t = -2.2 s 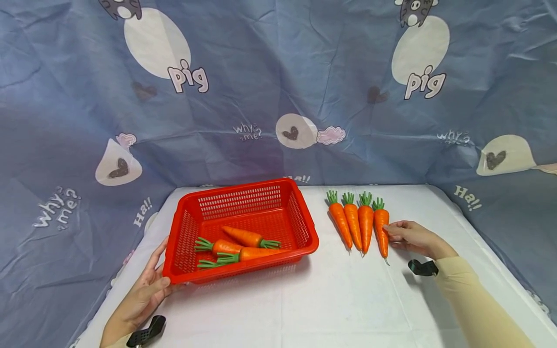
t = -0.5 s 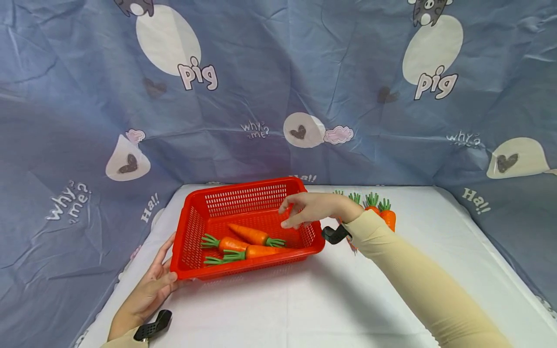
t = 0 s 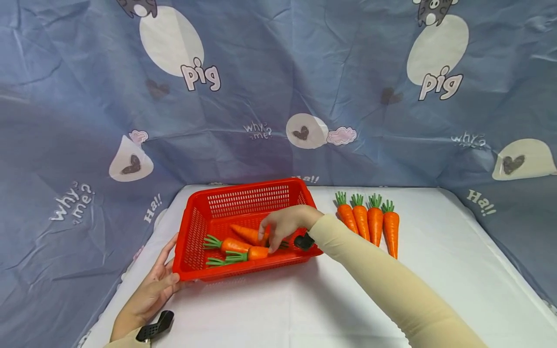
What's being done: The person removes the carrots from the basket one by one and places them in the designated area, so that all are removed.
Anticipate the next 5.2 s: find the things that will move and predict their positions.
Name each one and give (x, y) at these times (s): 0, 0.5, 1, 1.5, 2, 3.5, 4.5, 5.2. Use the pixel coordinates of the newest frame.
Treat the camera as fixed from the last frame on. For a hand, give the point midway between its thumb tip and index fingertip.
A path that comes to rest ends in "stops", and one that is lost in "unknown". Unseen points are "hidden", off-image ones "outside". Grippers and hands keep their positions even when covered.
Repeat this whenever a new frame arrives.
orange toy carrot: (264, 252) (263, 253) (262, 251) (261, 245) (264, 238) (273, 223) (291, 217) (309, 226)
right hand: (259, 248) (258, 253) (255, 252) (255, 244) (255, 237) (262, 218) (283, 207) (304, 214)

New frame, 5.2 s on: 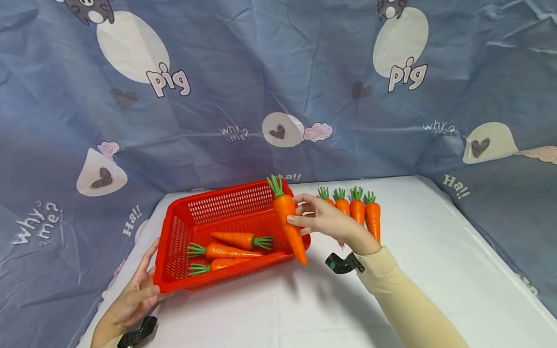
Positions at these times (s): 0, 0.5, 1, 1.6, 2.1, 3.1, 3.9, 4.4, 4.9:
orange toy carrot: (290, 224) (300, 237) (315, 252) (333, 268) (343, 278) (355, 291) (350, 289) (349, 288) (344, 288)
right hand: (283, 213) (301, 224) (319, 239) (334, 254) (342, 263) (350, 276) (347, 274) (346, 270) (347, 267)

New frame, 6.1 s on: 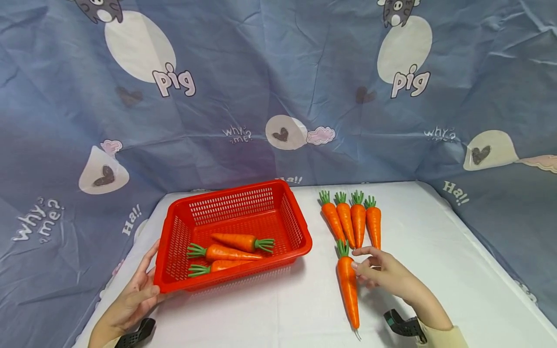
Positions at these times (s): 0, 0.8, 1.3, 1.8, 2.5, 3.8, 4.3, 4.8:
orange toy carrot: (229, 264) (229, 264) (229, 264) (229, 264) (229, 263) (231, 258) (232, 257) (234, 254)
right hand: (346, 261) (301, 238) (252, 232) (225, 252) (226, 262) (233, 255) stops

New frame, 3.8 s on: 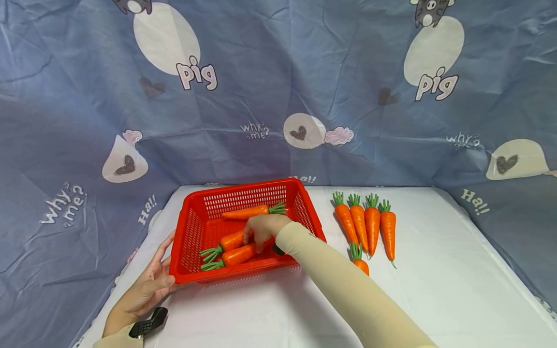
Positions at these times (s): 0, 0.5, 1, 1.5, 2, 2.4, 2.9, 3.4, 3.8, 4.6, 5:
orange toy carrot: (243, 253) (244, 253) (246, 250) (248, 242) (254, 223) (260, 214) (271, 217) (282, 217) (292, 218) (314, 224) (330, 228)
right hand: (246, 251) (248, 251) (249, 249) (251, 243) (253, 228) (259, 222) (268, 226) (280, 225) (290, 227) (313, 230) (328, 232)

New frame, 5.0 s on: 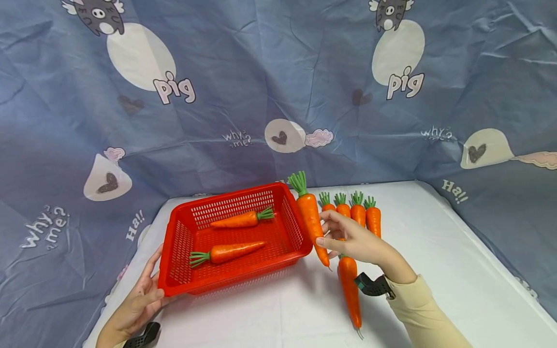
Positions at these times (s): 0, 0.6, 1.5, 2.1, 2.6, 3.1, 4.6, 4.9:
orange toy carrot: (313, 227) (341, 237) (373, 264) (378, 284) (379, 293) (377, 297) (366, 291) (366, 291)
right hand: (311, 231) (336, 241) (368, 266) (373, 286) (375, 295) (374, 298) (361, 290) (362, 288)

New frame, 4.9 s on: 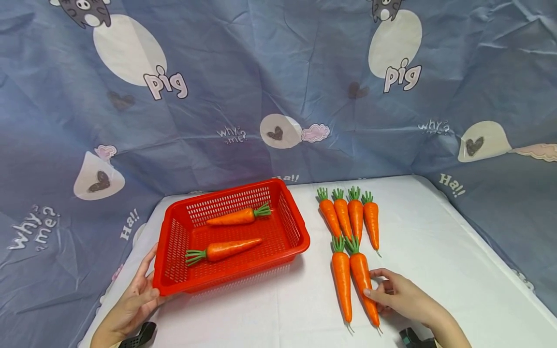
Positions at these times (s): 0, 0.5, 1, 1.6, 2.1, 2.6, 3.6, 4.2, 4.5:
right hand: (360, 283) (362, 284) (365, 284) (364, 270) (355, 256) (347, 247) (312, 221) (293, 218) (286, 218)

